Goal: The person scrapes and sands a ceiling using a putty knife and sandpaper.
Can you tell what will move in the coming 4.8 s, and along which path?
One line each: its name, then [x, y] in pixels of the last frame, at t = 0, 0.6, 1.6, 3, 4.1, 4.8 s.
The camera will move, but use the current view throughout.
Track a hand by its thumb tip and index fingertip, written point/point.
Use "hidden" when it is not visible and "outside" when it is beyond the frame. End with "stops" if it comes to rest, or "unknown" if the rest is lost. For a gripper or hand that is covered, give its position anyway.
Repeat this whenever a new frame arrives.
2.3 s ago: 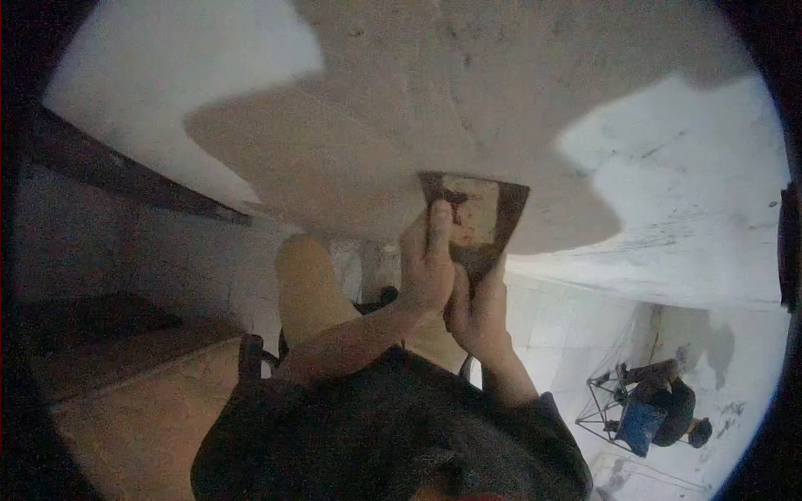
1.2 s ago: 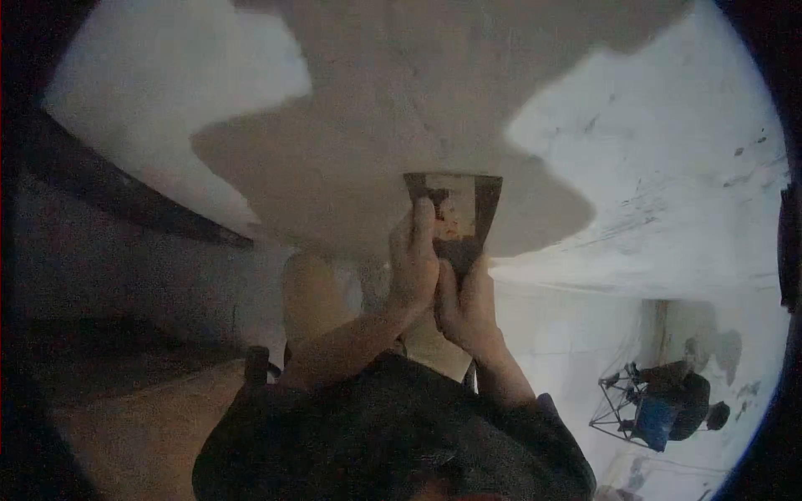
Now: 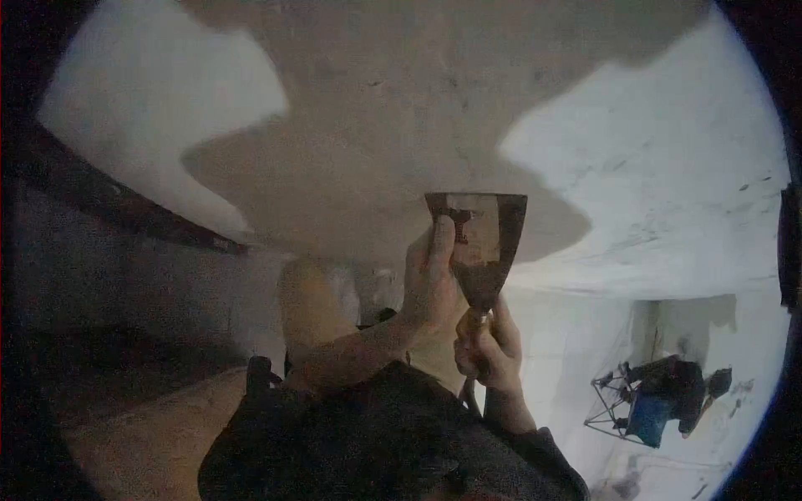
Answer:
wide metal putty knife with yellow handle: [480, 269] [441, 186] [488, 159] [443, 155] [497, 190] [455, 252]
left hand: [439, 217]/[471, 228] [402, 148]/[429, 160] [465, 123]/[477, 138] [417, 111]/[429, 130] [480, 151]/[488, 159] [447, 246]/[454, 246]
right hand: [481, 328]/[481, 284] [464, 242]/[440, 209] [489, 192]/[483, 175] [443, 188]/[436, 172] [508, 232]/[489, 208] [470, 285]/[467, 269]

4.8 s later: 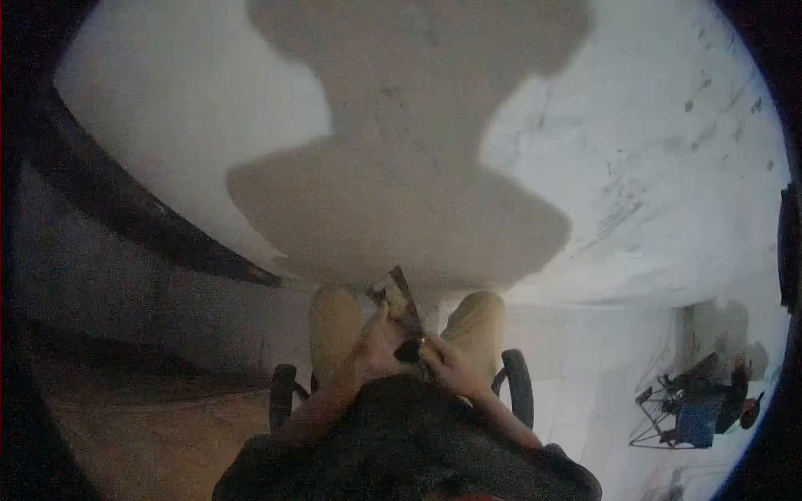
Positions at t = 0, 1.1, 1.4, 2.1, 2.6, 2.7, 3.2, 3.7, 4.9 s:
wide metal putty knife with yellow handle: [407, 317] [452, 300] [561, 322] [541, 328] [444, 242] [450, 238] [460, 216] [486, 228] [516, 217]
left hand: [394, 313]/[411, 309] [320, 325]/[315, 314] [255, 372]/[251, 375] [239, 362]/[238, 369] [379, 273]/[366, 246] [413, 256]/[403, 228] [455, 223]/[445, 190] [480, 238]/[473, 205] [513, 219]/[514, 193]
right hand: [425, 353]/[425, 333] [455, 338]/[463, 322] [543, 343]/[538, 349] [518, 350]/[520, 349] [445, 288]/[452, 258] [444, 281]/[451, 247] [465, 251]/[463, 231] [492, 259]/[482, 254] [523, 246]/[512, 228]

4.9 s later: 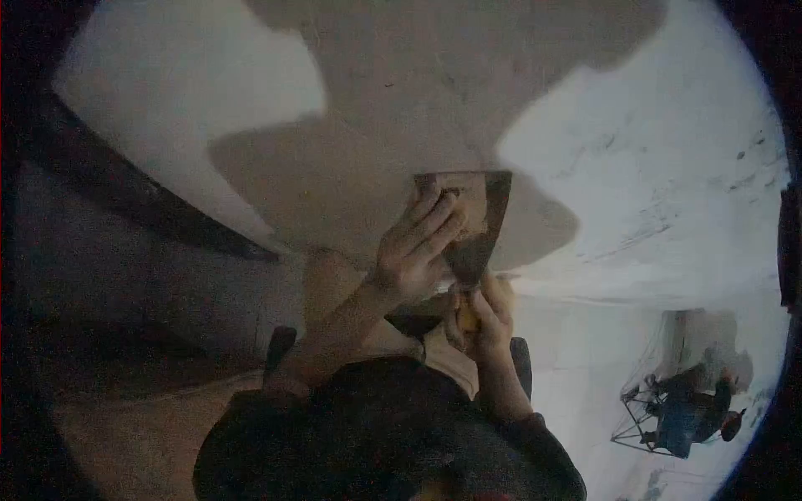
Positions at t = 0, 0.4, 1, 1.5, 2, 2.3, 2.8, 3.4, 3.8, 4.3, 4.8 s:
wide metal putty knife with yellow handle: [469, 245] [477, 236] [400, 192] [408, 183] [388, 184] [382, 205] [358, 208] [341, 216] [322, 213] [282, 239] [258, 243]
left hand: [463, 250]/[462, 215] [465, 235]/[467, 205] [393, 196]/[385, 163] [399, 184]/[399, 148] [373, 178]/[386, 147] [370, 195]/[387, 175] [358, 195]/[370, 173] [336, 207]/[350, 185] [322, 200]/[330, 172] [286, 228]/[285, 203] [256, 232]/[260, 205]
right hand: [476, 290]/[466, 256] [485, 270]/[475, 256] [405, 229]/[401, 209] [418, 225]/[401, 209] [388, 234]/[379, 224] [375, 253]/[371, 236] [353, 245]/[347, 235] [341, 255]/[334, 239] [324, 263]/[314, 248] [282, 278]/[275, 278] [261, 282]/[254, 274]

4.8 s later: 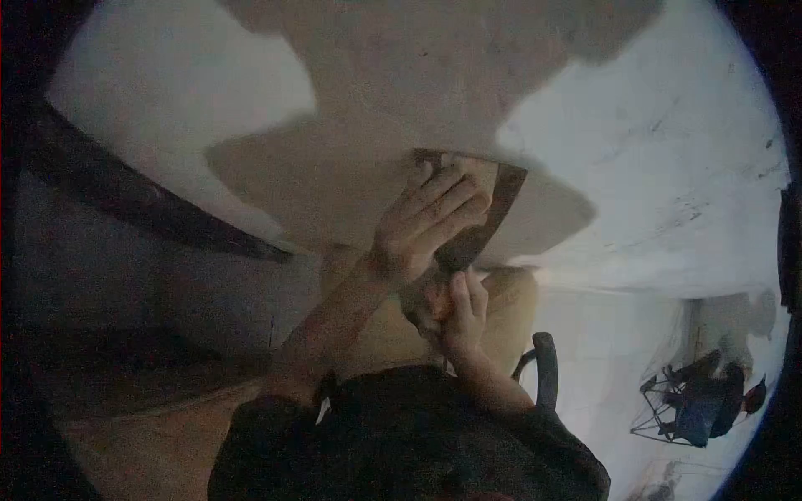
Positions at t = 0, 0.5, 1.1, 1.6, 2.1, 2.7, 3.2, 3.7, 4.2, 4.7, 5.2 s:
wide metal putty knife with yellow handle: [461, 233] [456, 239] [454, 246] [470, 304] [498, 291] [506, 254] [526, 207] [543, 209] [552, 237] [516, 256] [481, 246]
left hand: [465, 224]/[482, 202] [458, 228]/[479, 202] [464, 231]/[480, 205] [450, 308]/[463, 290] [460, 256]/[475, 244] [434, 189]/[485, 203] [436, 117]/[482, 151] [453, 120]/[501, 155] [488, 142]/[527, 181] [489, 189]/[499, 210] [457, 191]/[468, 209]
right hand: [458, 267]/[437, 261] [453, 276]/[434, 272] [454, 280]/[433, 275] [484, 343]/[473, 319] [505, 355]/[503, 294] [510, 311]/[510, 262] [535, 277]/[538, 239] [538, 284]/[539, 231] [550, 299]/[539, 257] [509, 308]/[488, 275] [473, 289]/[444, 266]

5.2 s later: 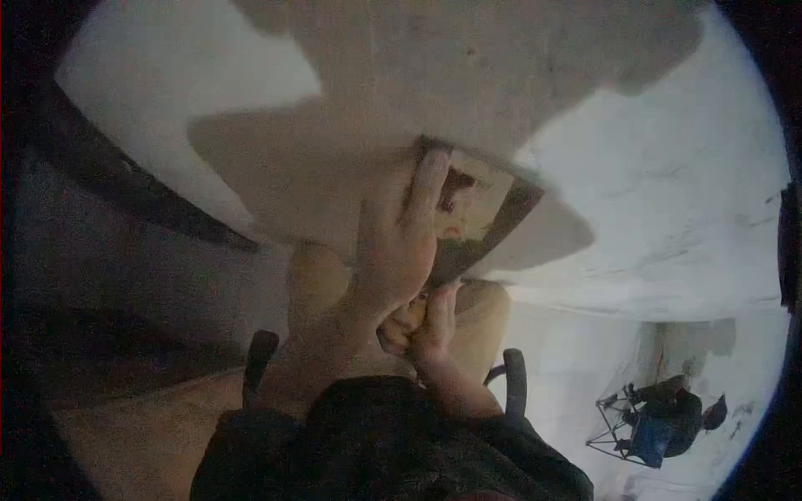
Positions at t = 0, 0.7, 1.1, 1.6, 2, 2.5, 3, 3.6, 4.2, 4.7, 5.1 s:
wide metal putty knife with yellow handle: [456, 238] [424, 283] [411, 326] [489, 263] [478, 258] [471, 285] [472, 282] [460, 294] [453, 303] [458, 285] [449, 302]
left hand: [441, 172]/[448, 196] [400, 231]/[410, 231] [379, 301]/[379, 294] [458, 224]/[487, 225] [441, 203]/[453, 188] [438, 236]/[453, 217] [441, 254]/[444, 226] [429, 248]/[441, 237] [426, 263]/[412, 223] [435, 244]/[429, 227] [436, 271]/[434, 264]
right hand: [442, 285]/[413, 258] [404, 323]/[400, 303] [416, 368]/[417, 351] [465, 328]/[473, 282] [469, 316]/[448, 293] [435, 351]/[455, 322] [462, 342]/[446, 334] [450, 339]/[431, 356] [448, 346]/[427, 358] [455, 329]/[437, 333] [438, 342]/[429, 333]

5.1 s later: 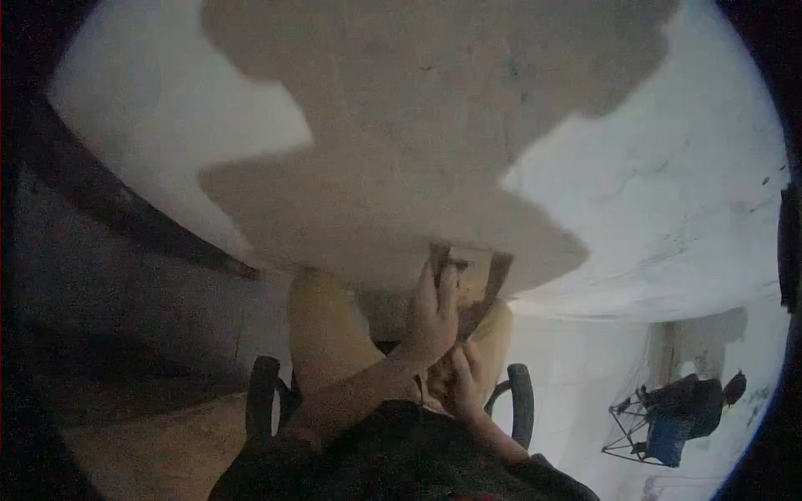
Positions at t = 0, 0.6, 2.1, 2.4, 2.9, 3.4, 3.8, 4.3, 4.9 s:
wide metal putty knife with yellow handle: [466, 306] [516, 293] [532, 260] [527, 256] [536, 241] [528, 248] [511, 252] [511, 251] [527, 208]
left hand: [453, 271]/[450, 267] [479, 241]/[505, 240] [480, 219]/[503, 224] [479, 216]/[503, 219] [476, 201]/[504, 205] [466, 205]/[496, 203] [449, 197]/[484, 200] [452, 192]/[478, 200] [454, 166]/[491, 173]
right hand: [456, 349]/[446, 341] [514, 341]/[516, 299] [550, 304]/[532, 292] [542, 302]/[527, 285] [557, 292]/[546, 267] [556, 301]/[546, 273] [529, 309]/[516, 288] [525, 304]/[507, 298] [559, 269]/[548, 244]

